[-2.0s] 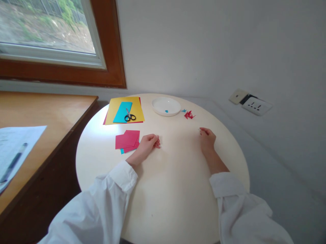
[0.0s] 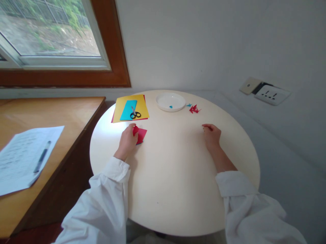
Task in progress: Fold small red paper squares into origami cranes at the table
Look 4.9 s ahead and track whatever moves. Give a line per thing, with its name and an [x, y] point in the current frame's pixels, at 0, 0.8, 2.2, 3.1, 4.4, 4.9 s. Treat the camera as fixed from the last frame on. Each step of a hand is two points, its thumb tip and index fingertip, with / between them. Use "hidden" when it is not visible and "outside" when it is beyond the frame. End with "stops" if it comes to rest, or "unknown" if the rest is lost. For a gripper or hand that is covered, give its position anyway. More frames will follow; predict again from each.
small red paper square: [135, 131] [136, 131] [169, 132] [169, 128] [169, 135] [169, 134]
left hand: [135, 132]/[136, 124] [137, 133]/[138, 127] [164, 128]/[164, 130] [163, 127]/[162, 130] [166, 132]/[163, 128] [166, 131]/[163, 128]
right hand: [205, 127]/[202, 126] [204, 127]/[201, 126] [176, 129]/[175, 131] [178, 128]/[177, 129] [178, 136]/[173, 133] [175, 138]/[173, 134]

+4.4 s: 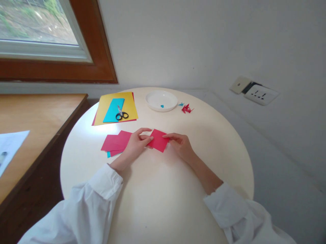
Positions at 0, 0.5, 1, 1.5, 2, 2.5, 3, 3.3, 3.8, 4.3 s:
left hand: [156, 137]/[152, 132] [156, 137]/[152, 132] [155, 137]/[154, 134] [153, 141]/[156, 141] [152, 145]/[157, 143] [152, 144]/[159, 141] [158, 149]/[163, 145] [158, 154]/[167, 149] [161, 156]/[165, 147] [163, 156]/[166, 146]
right hand: [169, 141]/[163, 138] [166, 144]/[163, 139] [165, 141]/[163, 139] [165, 137]/[164, 139] [167, 136]/[167, 139] [166, 137]/[168, 140] [169, 140]/[167, 141] [171, 145]/[167, 144] [171, 143]/[167, 143] [167, 143]/[163, 144]

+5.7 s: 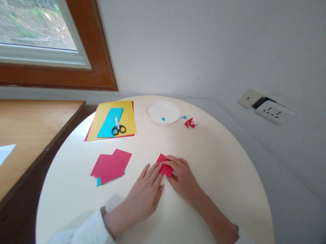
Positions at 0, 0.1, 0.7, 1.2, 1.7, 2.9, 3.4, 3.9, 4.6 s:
left hand: [164, 186]/[166, 172] [164, 186]/[166, 172] [165, 187]/[166, 172] [164, 186]/[166, 172] [164, 187]/[166, 173] [160, 186]/[165, 172] [160, 182]/[168, 172] [160, 182]/[167, 174] [155, 179]/[161, 170]
right hand: [171, 173]/[162, 164] [171, 172]/[162, 164] [172, 174]/[164, 164] [171, 172]/[163, 164] [171, 171]/[163, 164] [171, 167]/[167, 167] [170, 163]/[168, 167] stops

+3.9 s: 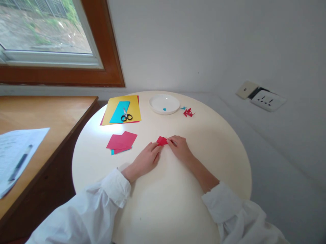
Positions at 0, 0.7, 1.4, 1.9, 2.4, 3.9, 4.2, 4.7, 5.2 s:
small red paper square: [162, 141] [163, 142] [169, 140] [168, 140] [169, 143] stops
left hand: [159, 153]/[165, 148] [155, 152]/[161, 146] [167, 149]/[170, 142] [166, 154]/[168, 143] [168, 162]/[169, 149] [171, 166]/[170, 151] [172, 166]/[169, 151] [172, 165]/[168, 152] [174, 168]/[174, 153]
right hand: [168, 141]/[166, 143] [168, 141]/[168, 145] [174, 138]/[174, 142] [174, 138]/[173, 141] [174, 140]/[174, 144] stops

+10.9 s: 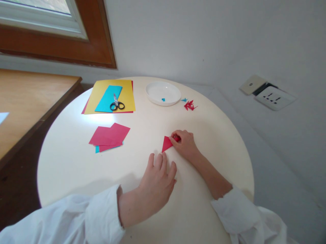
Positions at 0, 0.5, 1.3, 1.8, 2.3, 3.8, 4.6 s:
left hand: [175, 177]/[173, 163] [174, 173]/[174, 157] [173, 159]/[170, 147] [174, 160]/[171, 144] [173, 159]/[171, 144] [173, 159]/[171, 144] [170, 161]/[168, 148]
right hand: [171, 137]/[171, 139] [170, 138]/[171, 139] [170, 137]/[171, 140] [170, 137]/[170, 140] [171, 138]/[174, 139] [172, 140]/[173, 132] [170, 141]/[170, 132]

